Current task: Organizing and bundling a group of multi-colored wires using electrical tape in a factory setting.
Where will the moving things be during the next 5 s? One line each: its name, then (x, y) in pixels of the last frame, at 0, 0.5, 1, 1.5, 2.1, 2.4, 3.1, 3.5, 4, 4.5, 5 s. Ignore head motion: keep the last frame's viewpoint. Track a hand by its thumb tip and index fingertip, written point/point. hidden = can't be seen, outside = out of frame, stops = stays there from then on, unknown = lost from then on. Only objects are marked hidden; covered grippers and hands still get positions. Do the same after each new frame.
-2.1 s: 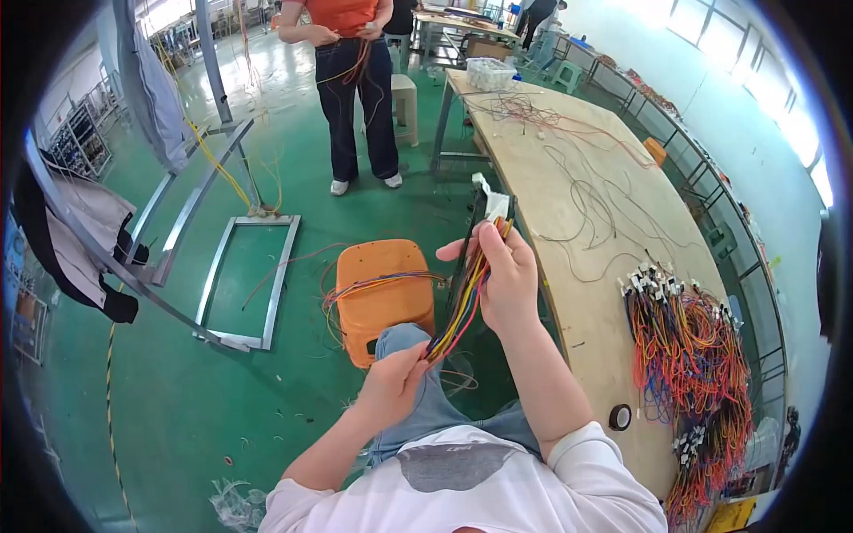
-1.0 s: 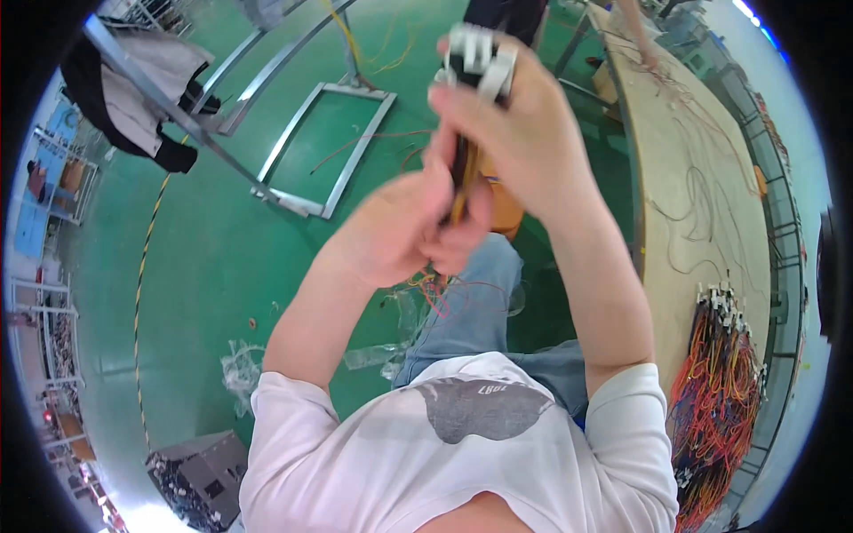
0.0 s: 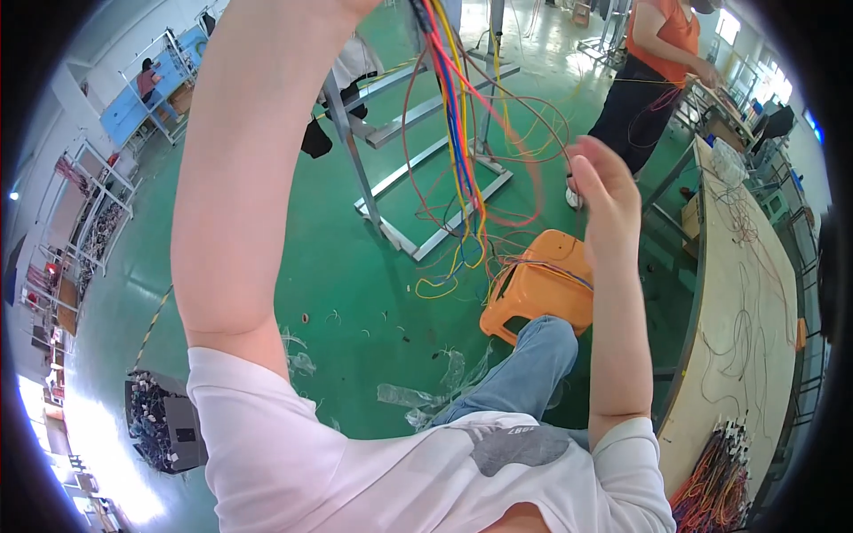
multi-colored wire harness with black taped ends: (456, 107) (528, 63) (455, 69) (404, 73) (463, 231) (485, 299) (583, 292) (439, 263) (484, 269) (473, 306) (358, 268)
right hand: (586, 159)/(584, 148) (496, 127)/(490, 122) (538, 352)/(541, 352) (599, 331)/(596, 323) (539, 319)/(539, 347) (557, 317)/(574, 348) (698, 272)/(696, 314) (570, 352)/(579, 370) (504, 329)/(513, 335) (567, 353)/(567, 369) (560, 338)/(566, 346)

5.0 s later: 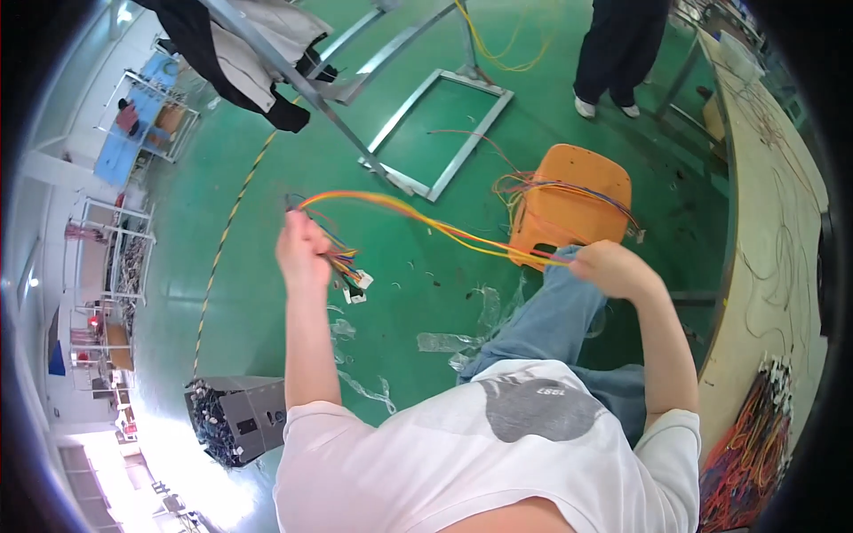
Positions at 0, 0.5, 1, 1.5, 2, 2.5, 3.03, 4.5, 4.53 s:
multi-colored wire harness with black taped ends: (333, 240) (478, 300) (287, 244) (461, 266) (325, 226) (436, 222) (590, 305) (720, 353) (720, 353)
left hand: (290, 212)/(306, 216) (458, 260)/(460, 291) (252, 232)/(268, 235) (437, 215)/(452, 231) (250, 228)/(257, 238) (423, 192)/(440, 195) (557, 338)/(547, 320) (688, 359)/(692, 342) (687, 360)/(693, 343)
right hand: (574, 269)/(585, 278) (481, 262)/(498, 273) (625, 248)/(629, 263) (469, 215)/(471, 221) (677, 227)/(676, 242) (504, 217)/(505, 222) (597, 275)/(602, 275) (672, 412)/(684, 408) (677, 406)/(688, 404)

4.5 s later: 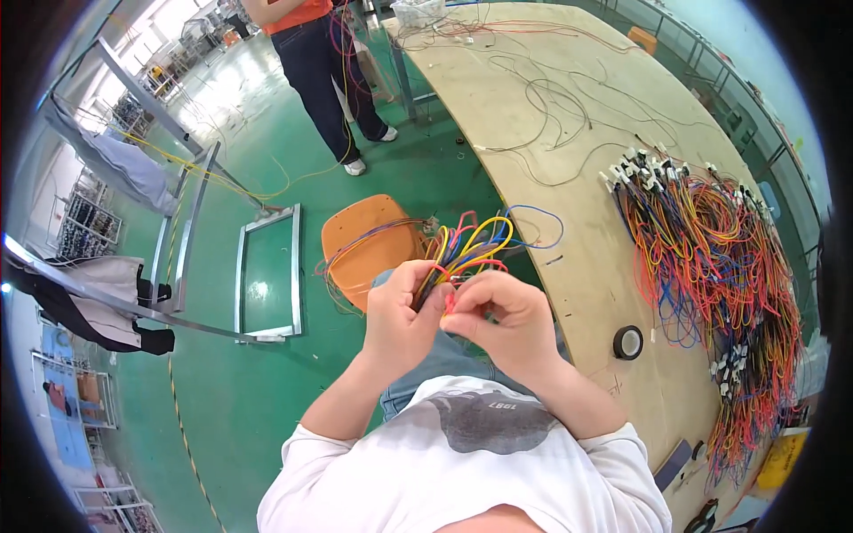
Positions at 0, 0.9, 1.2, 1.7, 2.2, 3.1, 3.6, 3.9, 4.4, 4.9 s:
multi-colored wire harness with black taped ends: (460, 253) (439, 233) (447, 234) (422, 229) (478, 288) (553, 305) (523, 327) (518, 337) (529, 313) (535, 241)
left hand: (444, 289)/(438, 273) (445, 279)/(440, 245) (454, 285)/(442, 249) (456, 284)/(455, 259) (470, 272)/(470, 253) (554, 287)/(541, 274) (541, 296)/(523, 301) (522, 310)/(501, 314) (512, 330)/(493, 310) (525, 259)/(532, 195)
right hand: (448, 330)/(459, 319) (459, 255)/(475, 258) (462, 261)/(474, 262) (471, 264)/(466, 246) (548, 240)/(555, 251) (570, 190)/(570, 213) (619, 234)/(616, 251) (627, 265)/(618, 281) (628, 264)/(622, 282) (577, 247)/(575, 222)

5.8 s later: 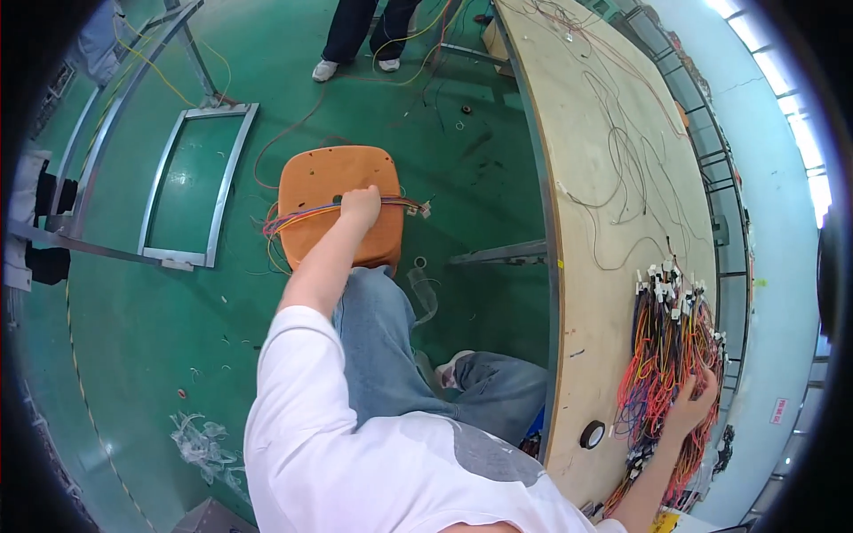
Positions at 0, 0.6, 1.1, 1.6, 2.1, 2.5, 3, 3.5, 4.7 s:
multi-colored wire harness with white connectors: (340, 205) (463, 437) (485, 436) (501, 395) (580, 397) (577, 399) stops
left hand: (370, 205)/(368, 194) (446, 475)/(446, 474) (477, 409)/(478, 424) (434, 355)/(432, 339) (570, 408)/(575, 401) (576, 407)/(571, 405) (574, 416)/(573, 413) (577, 405)/(572, 405) (579, 397)/(575, 395)
right hand: (691, 376)/(705, 366) (543, 369)/(511, 371) (562, 439)/(569, 417) (589, 391)/(596, 379) (572, 449)/(588, 436) (581, 442)/(586, 433) (586, 440)/(596, 428) (588, 420)/(583, 430) (586, 414)/(578, 423)

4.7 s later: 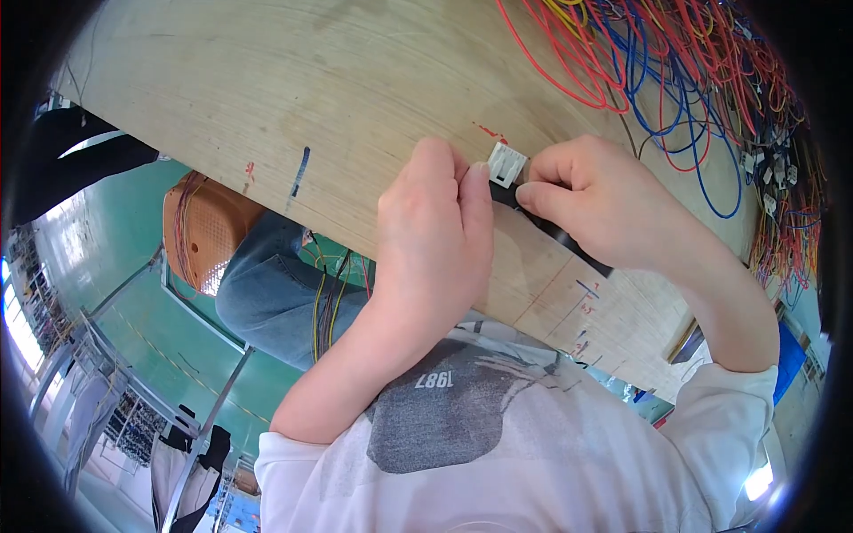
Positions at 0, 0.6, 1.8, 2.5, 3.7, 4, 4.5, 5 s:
multi-colored wire harness with white connectors: (496, 187) (497, 191) (391, 404) (361, 465) (333, 454) (312, 463) (295, 450) (297, 460)
black electrical tape roll: (576, 245) (580, 246) (401, 418) (248, 465) (357, 525) (370, 525) (365, 532) (392, 532)
left hand: (478, 179)/(460, 188) (485, 163)/(467, 161) (381, 306)/(435, 322) (267, 500)/(288, 364) outside (422, 527)/outside outside/(328, 523) (454, 532)/(343, 520)
right hand: (536, 194)/(547, 211) (535, 193)/(545, 208) (365, 426)/(345, 379) (391, 491)/(379, 494) (350, 454)/(331, 441) (317, 463)/(310, 438) (303, 452)/(293, 424) (305, 455)/(288, 434)

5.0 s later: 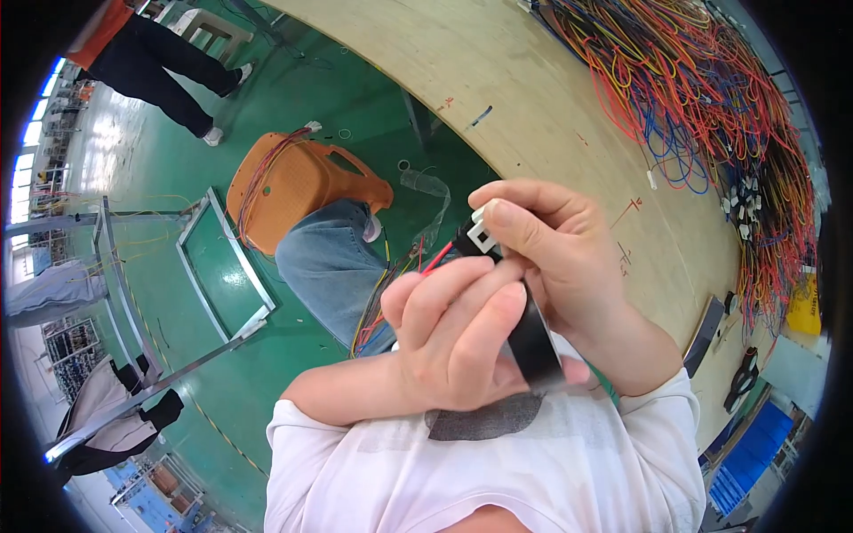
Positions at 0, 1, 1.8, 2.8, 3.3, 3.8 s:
multi-colored wire harness with white connectors: (450, 249) (474, 271) (494, 261) (474, 288) (534, 241) (477, 255)
black electrical tape roll: (536, 344) (460, 181) (495, 329) (478, 343) (481, 201) (499, 206)
left hand: (586, 361)/(513, 281) (489, 194)/(501, 165) (513, 289)/(489, 271) (478, 393)/(489, 245) (492, 243)/(510, 205) (527, 272)/(473, 158)
right hand: (501, 202)/(484, 192) (529, 241)/(514, 221) (521, 252)/(505, 230) (539, 253)/(548, 209) (517, 248)/(524, 224) (529, 232)/(528, 204)

